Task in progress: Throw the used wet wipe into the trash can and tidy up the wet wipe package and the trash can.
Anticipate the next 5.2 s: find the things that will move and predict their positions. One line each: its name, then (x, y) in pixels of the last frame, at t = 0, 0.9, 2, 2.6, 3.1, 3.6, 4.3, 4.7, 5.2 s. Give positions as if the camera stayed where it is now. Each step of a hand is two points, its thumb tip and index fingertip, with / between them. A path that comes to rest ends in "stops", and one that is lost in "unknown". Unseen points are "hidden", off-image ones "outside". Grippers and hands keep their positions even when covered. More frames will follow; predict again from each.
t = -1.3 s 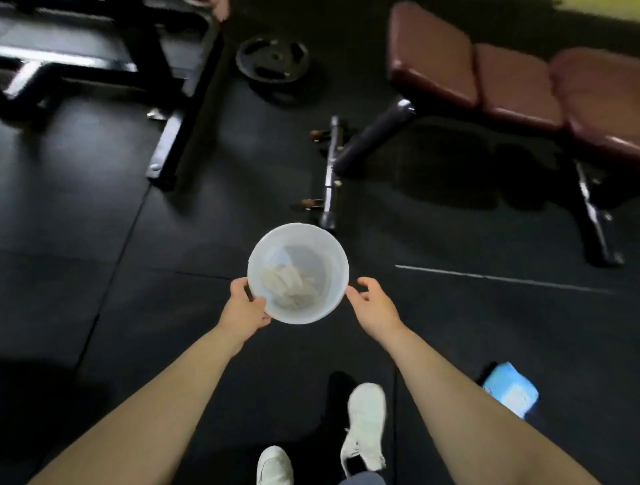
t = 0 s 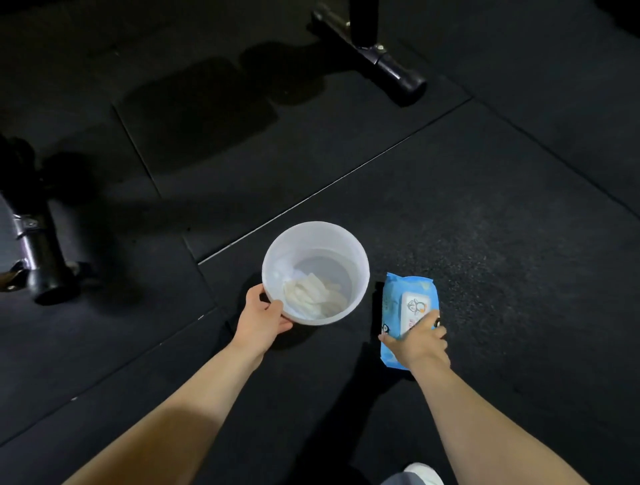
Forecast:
small white plastic trash can: (315, 273) outside outside outside outside outside outside outside outside
blue wet wipe package: (410, 319) hidden hidden outside outside outside outside outside outside
left hand: (277, 301)/(269, 285) outside outside outside outside outside outside outside outside
right hand: (380, 334)/(436, 311) outside unknown

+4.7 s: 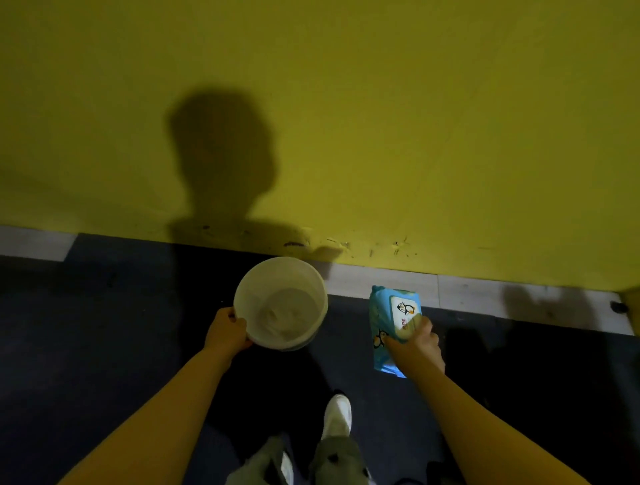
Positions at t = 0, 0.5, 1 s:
small white plastic trash can: (281, 303) (303, 280) (313, 270)
blue wet wipe package: (396, 329) (357, 290) (351, 283)
left hand: (245, 322)/(238, 310) (282, 289)/(277, 283) (296, 273)/(294, 269)
right hand: (385, 338)/(420, 323) (349, 295)/(371, 286) (343, 291)/(355, 280)

